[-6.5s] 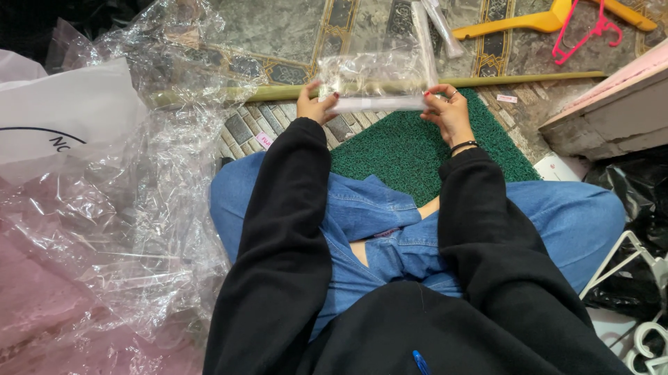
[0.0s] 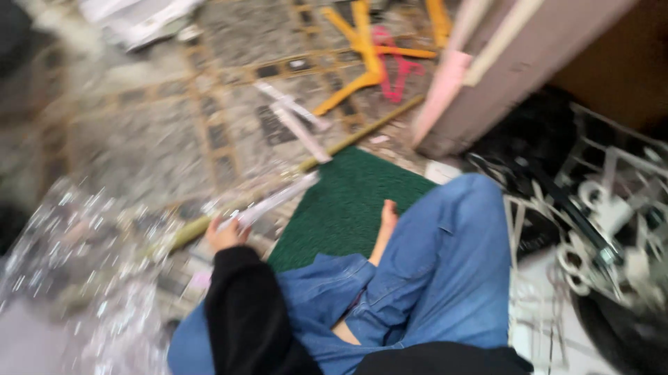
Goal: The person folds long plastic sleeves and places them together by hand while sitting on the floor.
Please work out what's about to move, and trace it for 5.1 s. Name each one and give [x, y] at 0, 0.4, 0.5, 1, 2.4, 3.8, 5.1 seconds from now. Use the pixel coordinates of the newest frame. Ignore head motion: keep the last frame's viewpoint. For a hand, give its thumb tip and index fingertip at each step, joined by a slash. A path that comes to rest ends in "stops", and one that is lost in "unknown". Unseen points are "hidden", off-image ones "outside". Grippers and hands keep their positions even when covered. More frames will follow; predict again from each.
clear plastic sleeve: [273, 200] [288, 184] [286, 185] [268, 198] [270, 198] [279, 196] [288, 192]
left hand: [229, 214]/[214, 217] [245, 201]/[240, 201] [249, 198]/[235, 198] [239, 208]/[210, 208] [258, 203]/[259, 200] [263, 201]/[254, 194] [268, 199]/[257, 195]

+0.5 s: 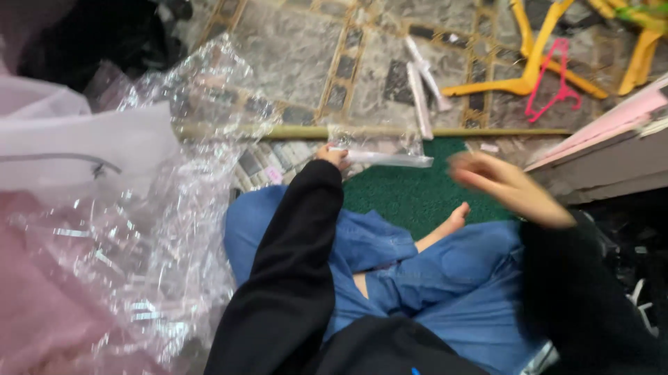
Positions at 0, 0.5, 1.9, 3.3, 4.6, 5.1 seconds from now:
clear plastic sleeve: [384, 156] [366, 158] [370, 159] [377, 162] [387, 163] [390, 161]
left hand: [348, 148]/[335, 141] [335, 151]/[313, 137] [355, 157]/[357, 155] [359, 158]/[357, 148] [365, 159]/[359, 150] [368, 157]/[366, 144]
right hand: [467, 179]/[460, 170] [389, 173]/[387, 158] [388, 162]/[383, 156] [399, 162]/[397, 156] [405, 163]/[409, 146] [416, 161]/[415, 160]

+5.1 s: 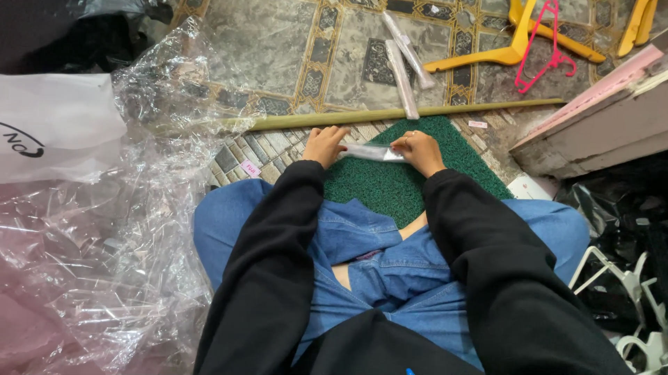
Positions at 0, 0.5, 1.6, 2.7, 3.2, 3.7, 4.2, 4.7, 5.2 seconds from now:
clear plastic sleeve: [371, 152] [375, 159] [418, 83] [404, 73] stops
clear plastic sleeve: [183, 73] [183, 73] [183, 73] [372, 81] [390, 107] [386, 102] [371, 121] [396, 84] [381, 85]
left hand: [348, 151]/[344, 138] [343, 154]/[350, 145] [254, 119]/[239, 105] [366, 129]/[344, 97] [301, 108]/[307, 114] [297, 112]/[299, 113] [293, 125]/[296, 125] [281, 103]/[287, 119] [325, 134]/[326, 134]
right hand: [397, 151]/[396, 149] [393, 172]/[397, 154] [433, 97]/[440, 89] [416, 93]/[408, 88] [473, 73]/[463, 73] [476, 87]/[475, 77] [457, 94]/[454, 105] [476, 90]/[473, 94] [447, 99]/[468, 86]

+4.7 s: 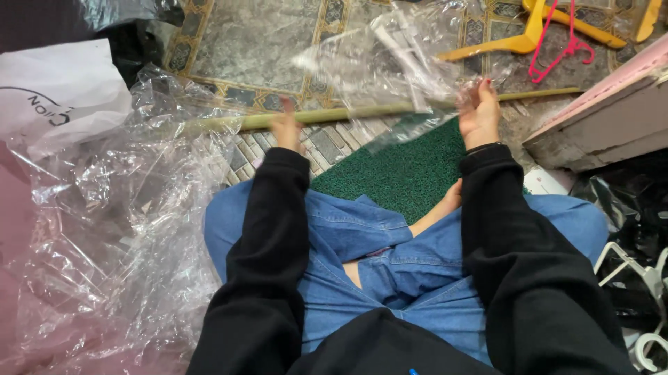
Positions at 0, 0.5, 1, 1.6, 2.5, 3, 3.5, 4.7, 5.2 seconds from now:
clear plastic sleeve: [402, 73] [386, 74] [378, 81] [373, 78] [389, 81] [379, 77] [377, 96] [377, 116] [350, 104]
left hand: [286, 95]/[293, 112] [331, 126]/[332, 126] [309, 126]/[310, 132] [304, 125]/[306, 131] [364, 153]/[363, 168] [306, 121]/[299, 129] [316, 136]/[320, 130] [307, 94]/[285, 85] [354, 185]/[361, 150]
right hand: [487, 76]/[484, 81] [456, 87]/[478, 72] [467, 83]/[469, 85] [460, 94]/[458, 79] [392, 123]/[398, 131] [427, 120]/[428, 114] [432, 142]/[440, 120] [449, 137]/[453, 117] [419, 160]/[414, 138]

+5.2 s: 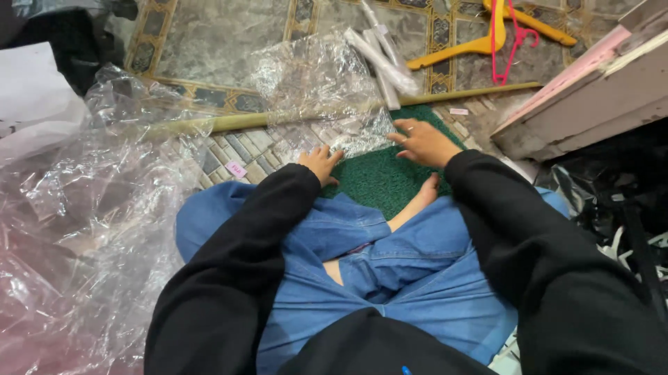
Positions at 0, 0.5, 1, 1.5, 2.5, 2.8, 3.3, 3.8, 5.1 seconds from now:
clear plastic sleeve: [329, 99] [335, 102] [344, 110] [348, 105] [340, 104] [344, 108] [344, 110] [342, 120] [343, 124]
left hand: [337, 181]/[342, 146] [298, 166]/[307, 143] [296, 169]/[288, 165] [299, 155]/[296, 155] [295, 160]/[289, 153] [289, 154]/[281, 152] [303, 163]/[297, 152] [289, 159]/[280, 151] [290, 148]/[286, 141]
right hand: [400, 152]/[394, 131] [400, 153]/[398, 151] [409, 152]/[401, 144] [406, 157]/[403, 152] [403, 150]/[401, 149] [406, 147]/[397, 141] [400, 159]/[399, 152] [403, 147]/[395, 144] [405, 142]/[397, 135]

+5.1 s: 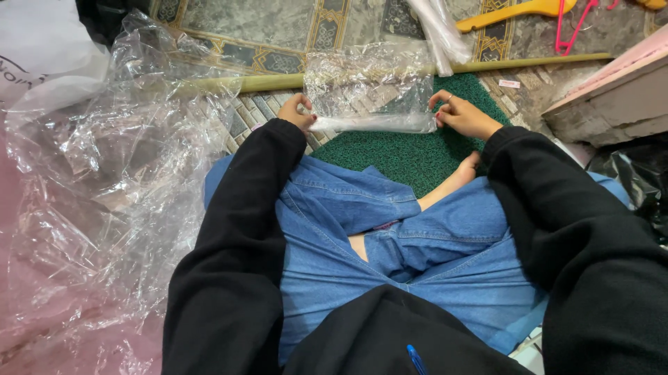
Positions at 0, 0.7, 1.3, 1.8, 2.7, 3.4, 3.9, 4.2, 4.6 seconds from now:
clear plastic sleeve: [371, 94] [367, 91] [373, 101] [368, 96] [373, 86] [391, 78] [391, 66] [388, 75] [381, 80]
left hand: [315, 117]/[311, 109] [323, 130]/[319, 118] [327, 123]/[318, 115] [315, 106]/[309, 91] [314, 110]/[309, 78] [318, 101]/[324, 82] [325, 99]/[309, 67] [324, 102]/[323, 85] [315, 101]/[315, 86]
right hand: [437, 116]/[428, 107] [426, 124]/[429, 115] [426, 122]/[428, 120] [424, 117]/[430, 121] [436, 103]/[446, 78] [465, 91]/[473, 79] [479, 93]/[475, 79] [461, 98]/[456, 85] [465, 84]/[459, 81]

